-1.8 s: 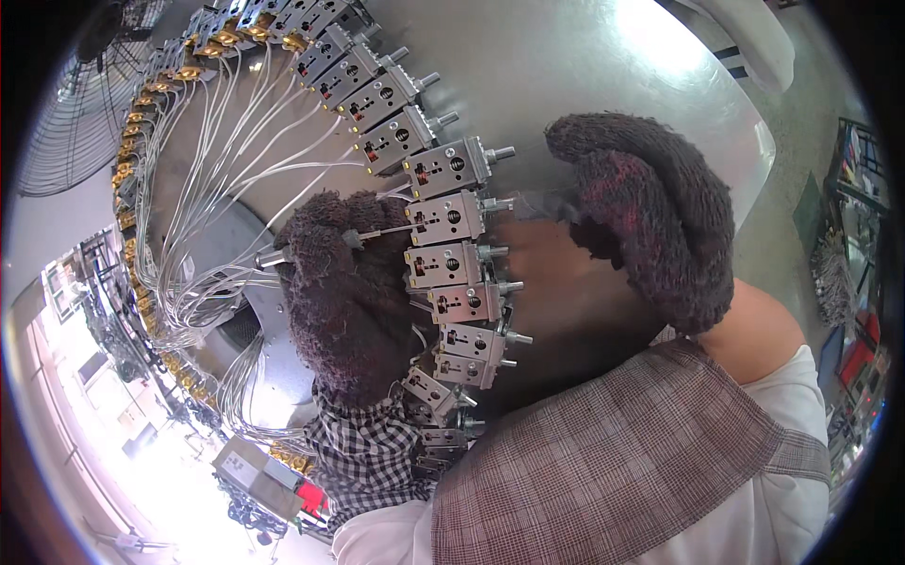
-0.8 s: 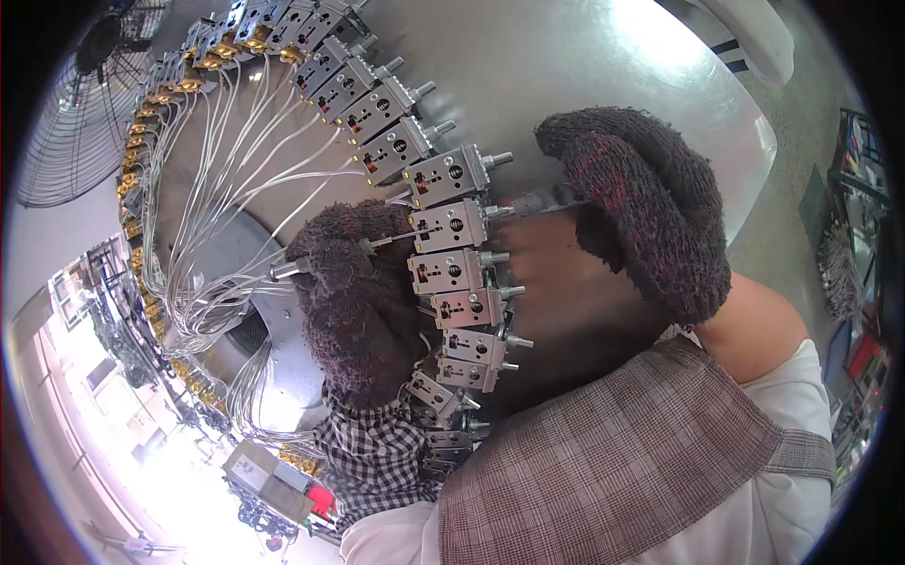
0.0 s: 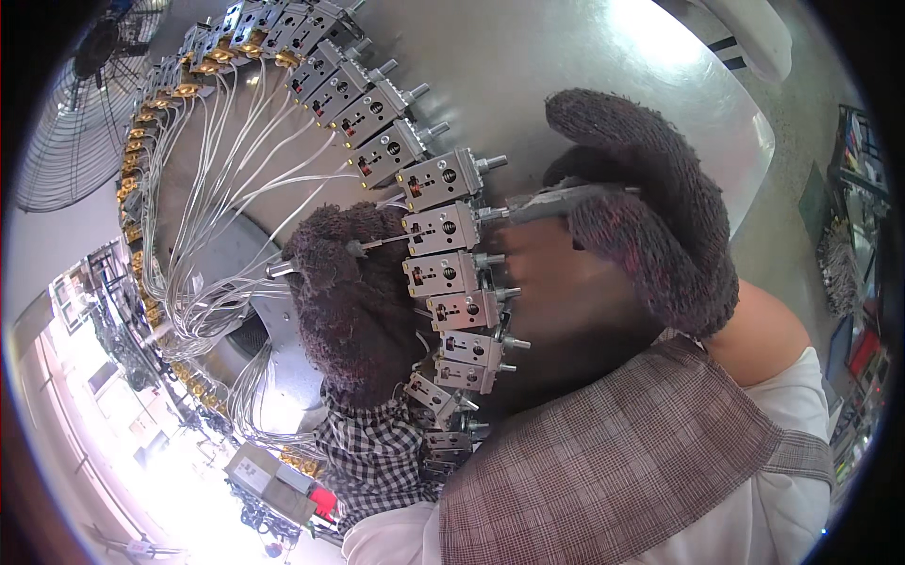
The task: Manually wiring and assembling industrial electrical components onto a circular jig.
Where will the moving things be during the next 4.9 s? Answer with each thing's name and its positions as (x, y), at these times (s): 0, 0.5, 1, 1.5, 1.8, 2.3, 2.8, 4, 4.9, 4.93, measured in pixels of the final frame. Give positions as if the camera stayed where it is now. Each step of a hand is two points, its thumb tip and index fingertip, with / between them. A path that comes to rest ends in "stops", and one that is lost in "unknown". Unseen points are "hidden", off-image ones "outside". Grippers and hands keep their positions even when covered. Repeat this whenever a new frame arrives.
slim screwdriver with silver cap: (339, 253) (337, 253) (331, 260) (333, 278) (332, 274) (339, 272) (341, 272) (344, 279) (342, 272) (342, 270)
screwdriver with flat gray taped handle: (557, 202) (544, 205) (555, 203) (545, 230) (542, 236) (553, 239) stops
metal thermostat with capillary tube: (441, 229) (439, 228) (439, 226) (432, 201) stops
metal thermostat with capillary tube: (441, 273) (441, 273) (441, 273) (435, 246) (436, 246) (450, 247) (449, 248) (445, 254) (447, 246) (449, 244)
left hand: (327, 262)/(339, 213) (323, 271)/(334, 214) (310, 283)/(322, 226) (307, 295)/(326, 239) (310, 290)/(326, 236) (320, 281)/(345, 226) (320, 287)/(343, 228) (323, 294)/(346, 229) (318, 289)/(346, 233) (318, 288)/(346, 232)
right hand: (598, 202)/(573, 118) (581, 165)/(553, 138) (608, 195)/(578, 125) (584, 233)/(574, 165) (571, 241)/(563, 174) (608, 236)/(583, 187) (602, 239)/(576, 169) (587, 228)/(564, 190) (603, 229)/(577, 165) (607, 230)/(582, 164)

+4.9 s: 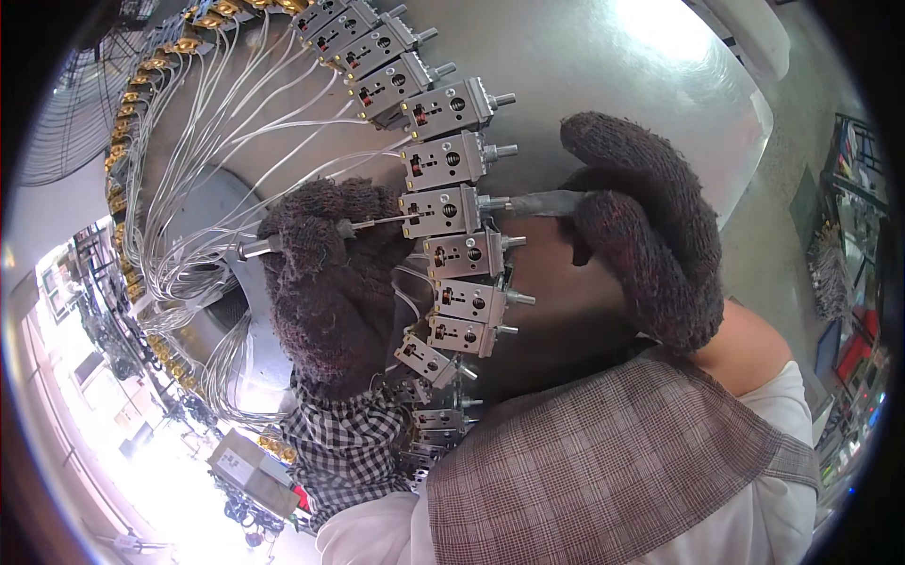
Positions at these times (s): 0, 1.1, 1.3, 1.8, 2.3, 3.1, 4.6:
slim screwdriver with silver cap: (325, 233) (330, 237) (325, 234) (323, 232) (326, 263) (328, 242) (328, 244)
screwdriver with flat gray taped handle: (549, 203) (545, 206) (540, 200) (550, 184) (563, 228) (539, 221) (535, 217)
metal thermostat with capillary tube: (441, 210) (437, 215) (433, 212) (433, 199) (422, 183) stops
metal thermostat with capillary tube: (465, 254) (465, 254) (465, 254) (465, 254) (450, 233) (437, 222) (437, 223)
left hand: (298, 250)/(332, 193) (294, 247)/(328, 196) (300, 248)/(331, 191) (295, 233)/(318, 189) (300, 269)/(316, 218) (296, 239)/(331, 202) (299, 240)/(326, 201)
right hand: (611, 195)/(584, 130) (597, 178)/(569, 137) (590, 161)/(560, 135) (612, 160)/(583, 107) (620, 223)/(598, 157) (608, 218)/(586, 157) (589, 180)/(552, 177)

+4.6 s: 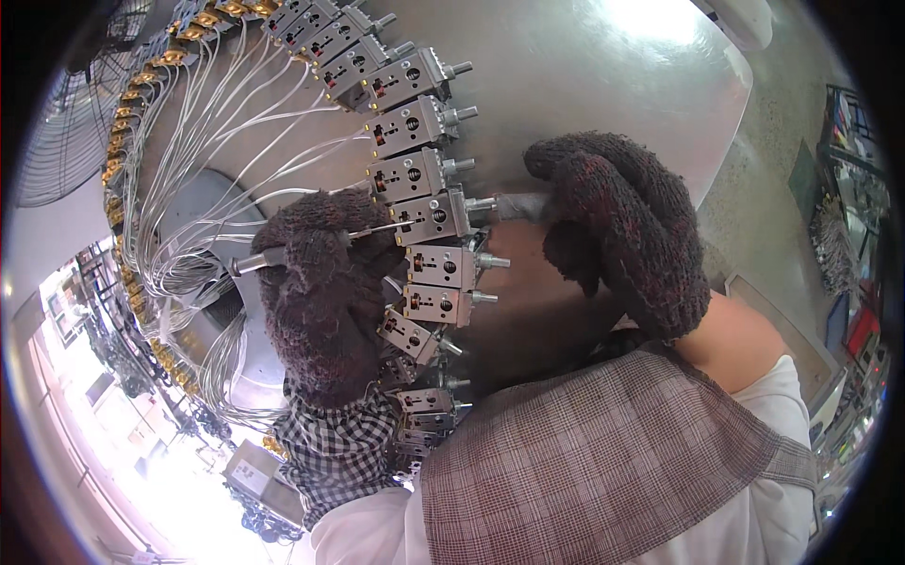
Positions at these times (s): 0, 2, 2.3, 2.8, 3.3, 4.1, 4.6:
screwdriver with flat gray taped handle: (529, 206) (542, 203) (536, 208) (540, 204) (533, 203) (537, 204) (549, 197)
left hand: (293, 240)/(320, 202) (310, 233)/(328, 191) (306, 242)/(318, 197) (299, 242)/(322, 199) (288, 251)/(321, 204) (301, 241)/(317, 198) (296, 254)/(316, 204)
right hand: (580, 164)/(545, 166) (621, 153)/(581, 119) (581, 166)/(553, 159) (601, 173)/(564, 133) (586, 181)/(560, 137) (585, 168)/(550, 151) (595, 192)/(574, 138)

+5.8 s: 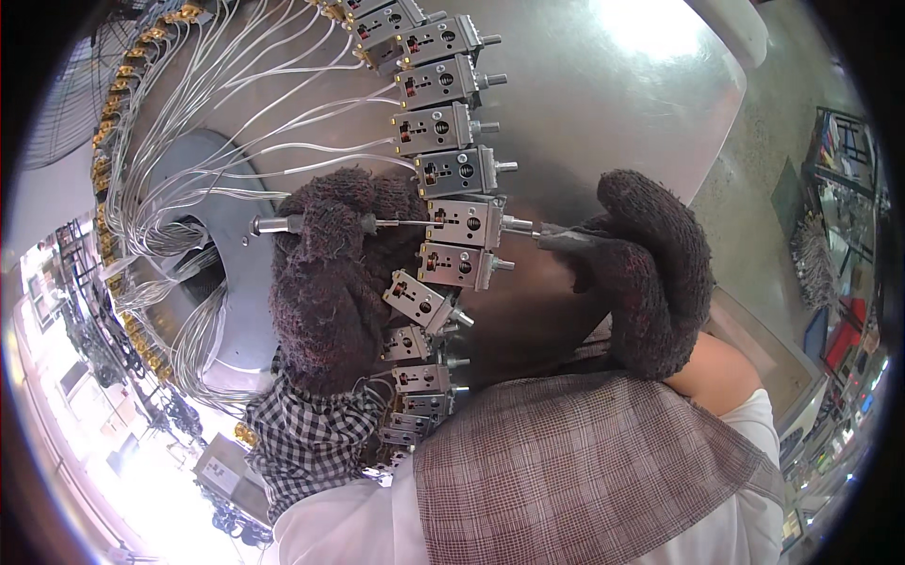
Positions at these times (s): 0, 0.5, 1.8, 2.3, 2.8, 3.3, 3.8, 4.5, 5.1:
slim screwdriver with silver cap: (345, 223) (348, 224) (360, 217) (363, 215) (365, 220) (345, 240) (350, 238) stops
screwdriver with flat gray taped handle: (568, 240) (572, 240) (580, 240) (585, 234) (587, 234) (568, 251) (559, 265) (560, 262) (557, 253)
metal thermostat with capillary tube: (464, 223) (467, 222) (474, 220) (476, 218) (476, 219) (470, 196) stops
metal thermostat with capillary tube: (455, 266) (455, 266) (455, 266) (455, 266) (455, 266) (460, 240) stops
left hand: (318, 212)/(360, 183) (333, 216)/(365, 182) (349, 213)/(378, 166) (355, 207)/(379, 168) (342, 219)/(373, 173) (306, 230)/(352, 204) (314, 224)/(368, 195) (324, 235)/(355, 195) (347, 243)/(375, 196)
right hand: (622, 254)/(615, 179) (620, 260)/(600, 204) (614, 265)/(597, 211) (630, 219)/(610, 179) (636, 234)/(632, 168) (607, 254)/(605, 193) (602, 281)/(607, 212) (585, 287)/(576, 222) (592, 257)/(570, 217)

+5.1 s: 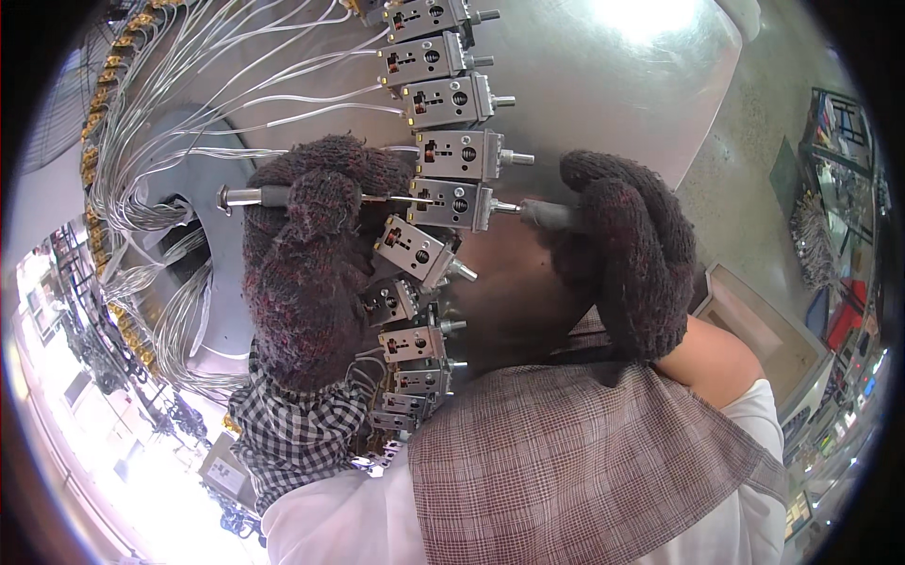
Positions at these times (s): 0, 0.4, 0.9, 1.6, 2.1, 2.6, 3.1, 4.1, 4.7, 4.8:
slim screwdriver with silver cap: (327, 198) (319, 196) (313, 201) (316, 199) (312, 196) (316, 192) (326, 152) (257, 6) (172, 128) (161, 193)
screwdriver with flat gray taped handle: (553, 216) (545, 213) (545, 218) (539, 220) (536, 214) (577, 210) (494, 106) outside outside outside
metal thermostat with capillary tube: (450, 203) (437, 201) (434, 202) (430, 203) (430, 202) (440, 202) hidden hidden outside outside
left hand: (318, 199)/(350, 151) (284, 198)/(324, 143) (291, 183)/(321, 148) (277, 191)/(330, 152) (275, 186)/(331, 147) (274, 181)/(320, 141) (311, 127)/(343, 110) outside (168, 124)/(173, 106) (180, 163)/(176, 148)
right hand: (591, 218)/(566, 180) (600, 196)/(566, 170) (600, 223)/(573, 165) (579, 217)/(523, 211) (591, 211)/(568, 162) (623, 218)/(593, 153) (547, 83)/(497, 68) outside outside outside

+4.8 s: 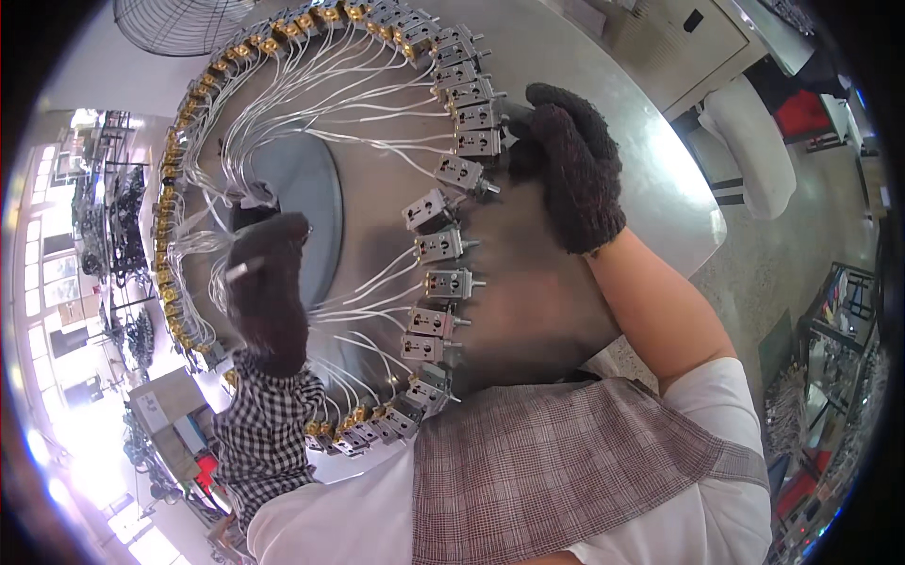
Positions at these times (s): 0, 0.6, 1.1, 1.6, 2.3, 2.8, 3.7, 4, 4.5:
slim screwdriver with silver cap: (263, 258) (310, 276) (367, 179) (370, 166) (389, 156) (394, 157) stops
screwdriver with flat gray taped handle: (519, 126) (525, 85) (563, 86) (569, 136) (548, 203) (551, 213) (549, 211) (553, 207) (559, 212)
metal thermostat with capillary tube: (460, 172) (460, 172) (460, 172) (474, 167) (475, 171) (478, 177) (482, 182) stops
left hand: (287, 241)/(286, 222) (338, 231)/(334, 212) (369, 174)/(375, 155) (361, 154)/(382, 135) (385, 141)/(406, 130) (391, 145)/(412, 132) (407, 150)/(423, 132) (399, 145)/(416, 123) (387, 142)/(408, 126)
right hand: (546, 114)/(533, 99) (563, 86)/(548, 73) (601, 92)/(587, 78) (616, 137)/(600, 121) (585, 210)/(579, 185) (576, 228)/(585, 187) (600, 205)/(583, 186) (604, 198)/(586, 184) (603, 224)/(608, 175)

